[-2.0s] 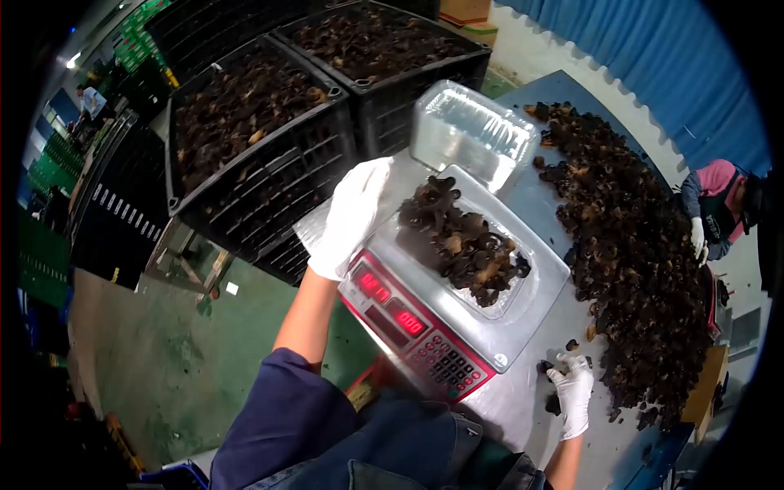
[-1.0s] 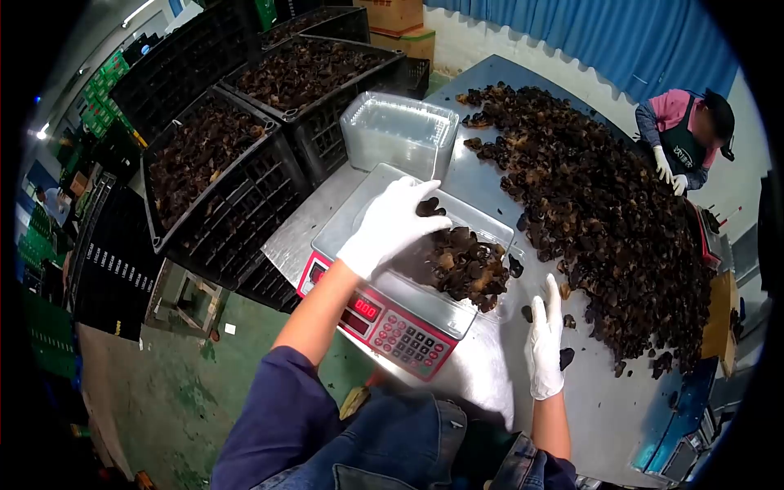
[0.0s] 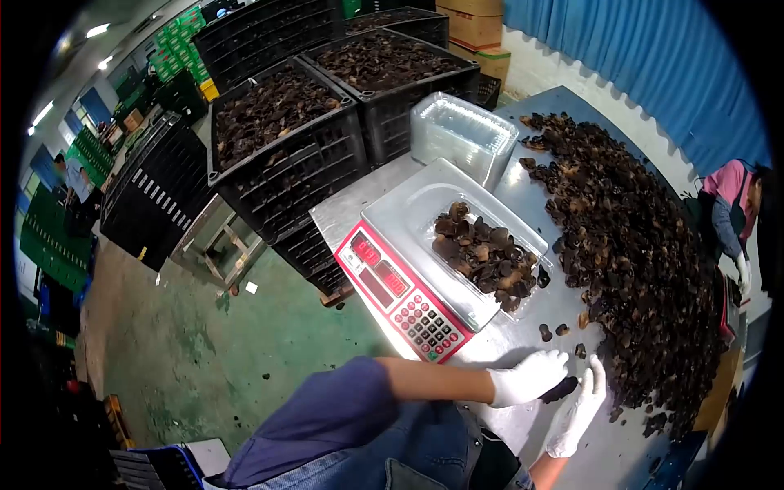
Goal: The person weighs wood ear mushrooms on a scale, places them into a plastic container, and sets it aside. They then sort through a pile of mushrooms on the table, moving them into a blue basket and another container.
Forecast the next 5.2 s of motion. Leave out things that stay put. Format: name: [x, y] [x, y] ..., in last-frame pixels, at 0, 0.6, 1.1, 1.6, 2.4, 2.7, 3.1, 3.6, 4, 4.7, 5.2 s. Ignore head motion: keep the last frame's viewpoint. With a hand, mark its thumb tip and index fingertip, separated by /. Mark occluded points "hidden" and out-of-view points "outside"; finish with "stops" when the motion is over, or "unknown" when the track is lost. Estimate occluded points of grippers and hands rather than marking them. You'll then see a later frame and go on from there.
clear plastic tray of mushrooms: [485, 255] [509, 274] [588, 448] outside outside outside outside outside outside hidden hidden
clear plastic tray: hidden hidden hidden hidden hidden hidden [487, 133] [465, 239] stops
left hand: [542, 376]/[552, 366] [472, 230]/[459, 208] [589, 420]/[605, 390] [493, 130]/[499, 122] [455, 117]/[456, 117] [460, 120]/[460, 119] [480, 123]/[487, 120] [496, 319]/[520, 295] [579, 338]/[596, 319] [573, 348]/[577, 342] [579, 409]/[594, 400]
right hand: [587, 371]/[589, 358] [567, 296]/[550, 286] [604, 482]/[606, 468] outside outside outside [574, 480]/[586, 475] [569, 357]/[586, 344] [615, 372]/[634, 361] [611, 388]/[614, 383] [608, 385]/[634, 371]

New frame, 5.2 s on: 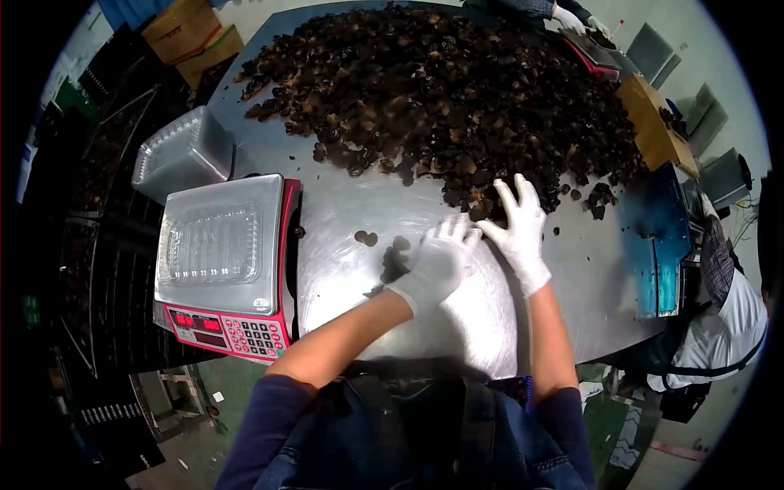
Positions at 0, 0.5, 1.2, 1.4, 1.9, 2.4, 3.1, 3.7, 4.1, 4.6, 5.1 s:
handful of wood ear mushrooms: hidden hidden hidden hidden hidden hidden [441, 292] [458, 288] stops
left hand: [474, 273]/[483, 252] [464, 214]/[462, 190] [472, 262]/[465, 262] [482, 256]/[477, 254] [497, 374]/[501, 369] [468, 336]/[472, 331] [411, 242]/[417, 222] [422, 218]/[425, 211] [464, 270]/[464, 264] [412, 290]/[418, 282] [375, 307]/[368, 222]
right hand: [488, 223]/[503, 187] [522, 273]/[527, 260] [527, 222]/[532, 216] [540, 261]/[543, 259] [552, 301]/[558, 285] [505, 312]/[520, 283] [468, 282]/[483, 253] [569, 331]/[574, 319] [578, 330]/[581, 320] [477, 246]/[480, 240] [539, 355]/[552, 337]

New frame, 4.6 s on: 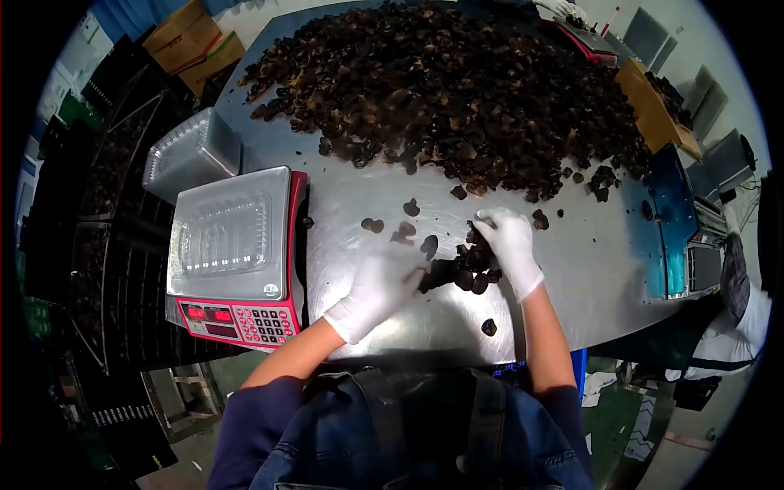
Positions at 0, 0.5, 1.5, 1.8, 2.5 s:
handful of wood ear mushrooms: [463, 266] [463, 266] [419, 225] [211, 218] [215, 237]
left hand: [417, 271]/[423, 264] [383, 293]/[373, 209] [397, 240]/[399, 210] [211, 232]/[203, 208] [340, 330]/[342, 303]
right hand: [481, 229]/[484, 224] [547, 337]/[560, 318] [419, 236]/[412, 206] [225, 225]/[212, 197] [316, 226]/[317, 220]

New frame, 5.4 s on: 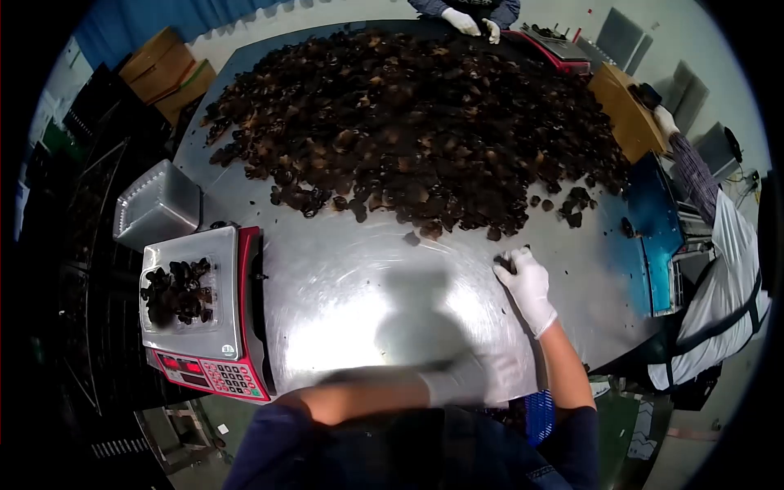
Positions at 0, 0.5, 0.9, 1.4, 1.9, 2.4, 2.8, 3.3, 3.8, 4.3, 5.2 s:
handful of wood ear mushrooms: hidden hidden hidden [390, 257] [390, 257] [390, 257] [414, 278] [429, 309] [169, 289] [172, 296] [172, 296]
left hand: [487, 369]/[487, 349] [443, 243]/[441, 240] [456, 230]/[449, 175] [396, 312]/[393, 292] [397, 265]/[397, 239] [413, 265]/[418, 238] [432, 313]/[422, 245] [435, 277]/[434, 261] [159, 289]/[151, 275] [151, 306]/[129, 274] [142, 330]/[133, 313]
right hand: [495, 272]/[507, 258] [486, 216]/[482, 203] [499, 187]/[489, 157] [476, 287]/[461, 269] [480, 240]/[480, 220] [496, 280]/[499, 261] [451, 319]/[475, 259] [466, 291]/[470, 270] [201, 291]/[194, 255] [192, 308]/[172, 264] [417, 319]/[412, 298]

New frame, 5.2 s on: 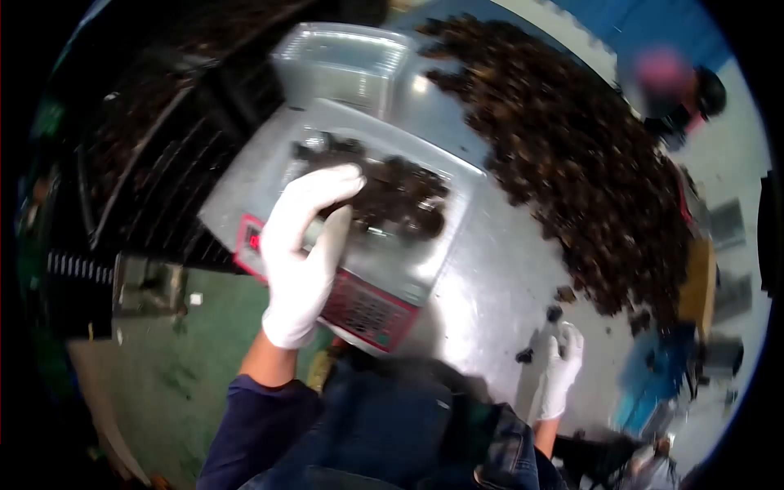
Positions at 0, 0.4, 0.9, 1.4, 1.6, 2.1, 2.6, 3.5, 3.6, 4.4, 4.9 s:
clear plastic tray: [368, 194] [368, 194] [453, 226] [605, 375] [615, 395] [611, 397] [623, 398] stops
clear plastic tray: hidden hidden hidden hidden hidden hidden [373, 51] [363, 193] stops
brown wood ear mushroom: [565, 294] [565, 294] [565, 294] [565, 294] [565, 294] [565, 294] [565, 294] [542, 333] [547, 317] [403, 190] [403, 190]
small black wood ear mushroom: [524, 355] [524, 355] [524, 355] [524, 355] [524, 355] [524, 355] [524, 355] [519, 331] [504, 319] [324, 176] [318, 171]
left hand: [348, 216]/[358, 189] [313, 157]/[298, 126] [393, 176]/[372, 154] [533, 223]/[540, 186] [398, 92]/[411, 65] [345, 60]/[348, 57] [355, 48]/[362, 44] [503, 339]/[505, 334] [481, 297]/[486, 288] [328, 181]/[328, 171] [336, 178]/[343, 147]
right hand: [552, 340]/[562, 324] [518, 339]/[529, 322] [529, 235]/[504, 231] [623, 410]/[618, 401] [623, 426]/[623, 417] [614, 429]/[613, 426] [558, 348]/[584, 333] [537, 332]/[548, 320] [539, 316]/[548, 303] [484, 112]/[498, 87] [516, 185]/[524, 169]

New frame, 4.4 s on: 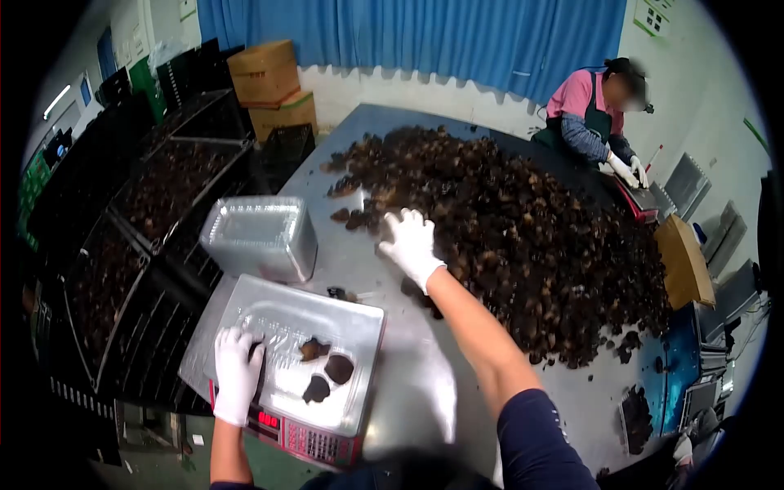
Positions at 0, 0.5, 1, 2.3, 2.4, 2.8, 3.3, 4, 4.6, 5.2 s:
left hand: [260, 349]/[257, 342] [254, 354]/[250, 333] [455, 460]/[459, 428] [446, 358]/[448, 344] [432, 345]/[433, 332] [493, 440]/[500, 430] [505, 390]/[516, 380] [475, 390]/[486, 390] [477, 432]/[483, 417] [462, 449]/[466, 433]
right hand: [383, 245]/[390, 216] [435, 299]/[441, 279] [517, 400]/[546, 367] [518, 408]/[538, 385] [526, 414]/[547, 391] [579, 441]/[588, 429] [536, 430]/[555, 411] [559, 489]/[573, 468] outside/[556, 488] [500, 462]/[508, 452]

